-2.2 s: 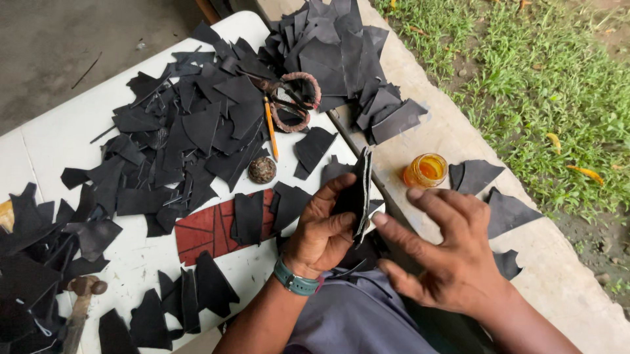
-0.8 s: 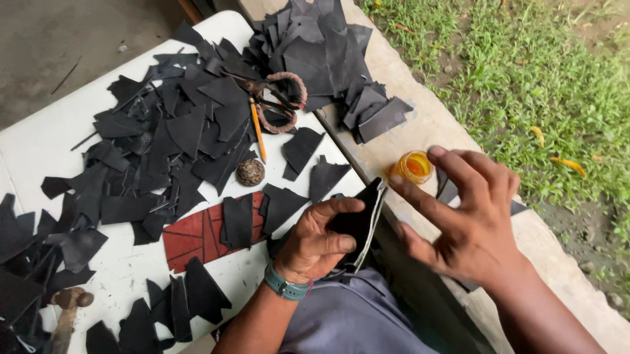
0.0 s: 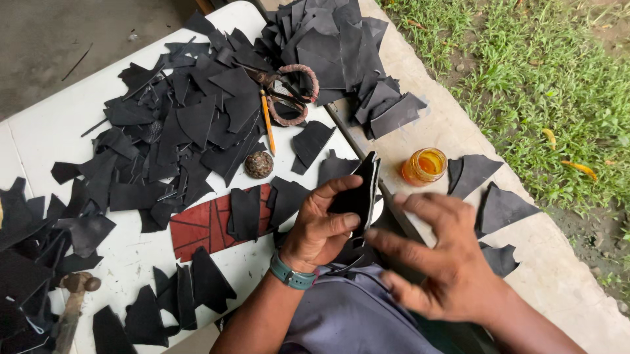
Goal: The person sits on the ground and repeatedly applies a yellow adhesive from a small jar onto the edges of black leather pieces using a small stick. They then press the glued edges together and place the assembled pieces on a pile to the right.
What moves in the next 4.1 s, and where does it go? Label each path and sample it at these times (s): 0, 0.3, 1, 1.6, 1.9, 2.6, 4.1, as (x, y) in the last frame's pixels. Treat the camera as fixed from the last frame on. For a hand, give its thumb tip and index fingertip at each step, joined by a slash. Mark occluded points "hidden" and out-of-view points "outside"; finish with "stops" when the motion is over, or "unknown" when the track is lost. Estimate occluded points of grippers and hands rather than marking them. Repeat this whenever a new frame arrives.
small stack of black leather pieces: (358, 199) (352, 192) (367, 219) (234, 207) (203, 226) (207, 219) (207, 219)
small stack of black leather pieces: (397, 115) (397, 115) (397, 115) (397, 115) (397, 115) (397, 115) (363, 160)
left hand: (355, 220)/(360, 181) (351, 213)/(353, 174) (357, 239)/(369, 200) (235, 209)/(229, 184) (210, 224)/(199, 204) (386, 126)/(379, 97) (351, 174)/(359, 152)
right hand: (385, 271)/(373, 229) (381, 281)/(371, 239) (401, 218)/(399, 178) (442, 200)/(468, 156) (437, 195)/(472, 155) (447, 195)/(460, 158) (434, 207)/(443, 180)

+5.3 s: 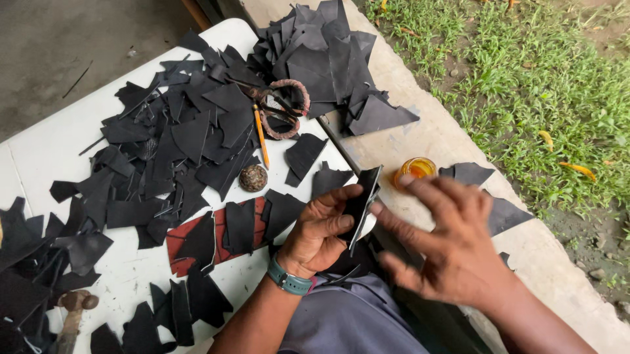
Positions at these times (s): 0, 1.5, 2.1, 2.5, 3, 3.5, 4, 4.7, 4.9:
small stack of black leather pieces: (361, 206) (354, 194) (350, 188) (356, 199) (351, 192) (350, 201) (356, 219) (357, 219) (354, 209)
left hand: (349, 220)/(359, 189) (348, 209)/(352, 184) (344, 205)/(347, 178) (348, 217)/(351, 186) (343, 207)/(346, 178) (340, 219)/(345, 190) (345, 235)/(355, 203) (344, 229)/(354, 200) (343, 227)/(350, 198)
right hand: (390, 255)/(380, 210) (393, 265)/(368, 211) (373, 273)/(354, 231) (380, 246)/(367, 215) (372, 288)/(352, 248) (368, 270)/(353, 239) (393, 230)/(385, 195) (381, 260)/(363, 226) (374, 278)/(357, 247)

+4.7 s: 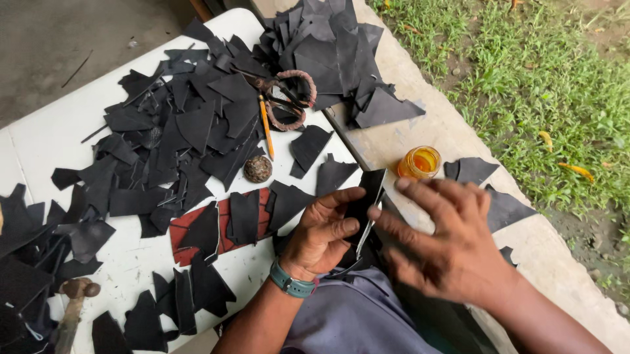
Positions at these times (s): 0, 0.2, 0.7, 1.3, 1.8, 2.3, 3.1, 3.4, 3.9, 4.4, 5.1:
small stack of black leather pieces: (364, 209) (361, 200) (255, 202) (177, 215) (173, 236) stops
stack of triangular black leather pieces: (386, 108) (386, 108) (386, 108) (386, 108) (386, 108) (386, 108) (416, 136) (413, 143) (378, 131) (363, 161) (387, 181)
left hand: (351, 220)/(362, 191) (350, 218)/(357, 188) (252, 215)/(253, 190) (174, 232)/(159, 215) (360, 146)/(360, 122) (387, 119)/(391, 98) (388, 131)/(406, 118) (385, 138)/(398, 134) (370, 145)/(360, 117) (348, 175)/(356, 158) (368, 198)/(380, 172)
right hand: (389, 251)/(372, 216) (381, 268)/(366, 237) (397, 277)/(389, 239) (425, 231)/(442, 192) (490, 217)/(512, 189) (497, 198)/(523, 168) (488, 193)/(511, 161) (439, 196)/(441, 162) (416, 194)/(428, 170) (440, 204)/(442, 174) (420, 231)/(414, 177)

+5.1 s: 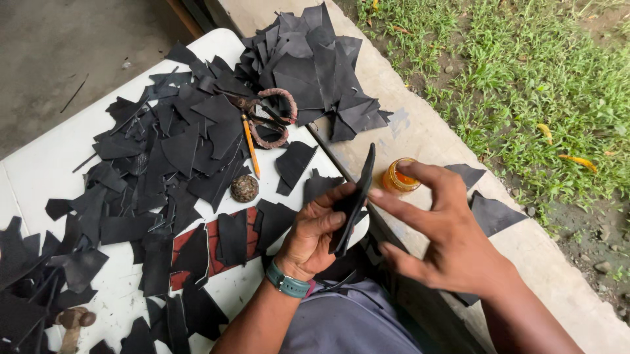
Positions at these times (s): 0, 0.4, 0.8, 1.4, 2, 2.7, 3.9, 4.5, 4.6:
stack of triangular black leather pieces: (355, 200) (353, 201) (353, 193) (351, 196) (332, 177) (343, 184) (330, 194) (338, 219) (341, 224)
left hand: (340, 216)/(353, 188) (339, 214)/(349, 186) (342, 212)/(349, 184) (337, 227)/(349, 180) (340, 211)/(328, 167) (336, 216)/(340, 171) (321, 221)/(325, 184) (327, 238)/(339, 205) (330, 240)/(341, 207)
right hand: (390, 249)/(378, 196) (382, 255)/(368, 212) (368, 270)/(356, 217) (414, 195)/(413, 179) (359, 232)/(384, 211) (366, 259)/(358, 198) (369, 339)/(341, 297) (364, 244)/(359, 201) (363, 262)/(355, 217)

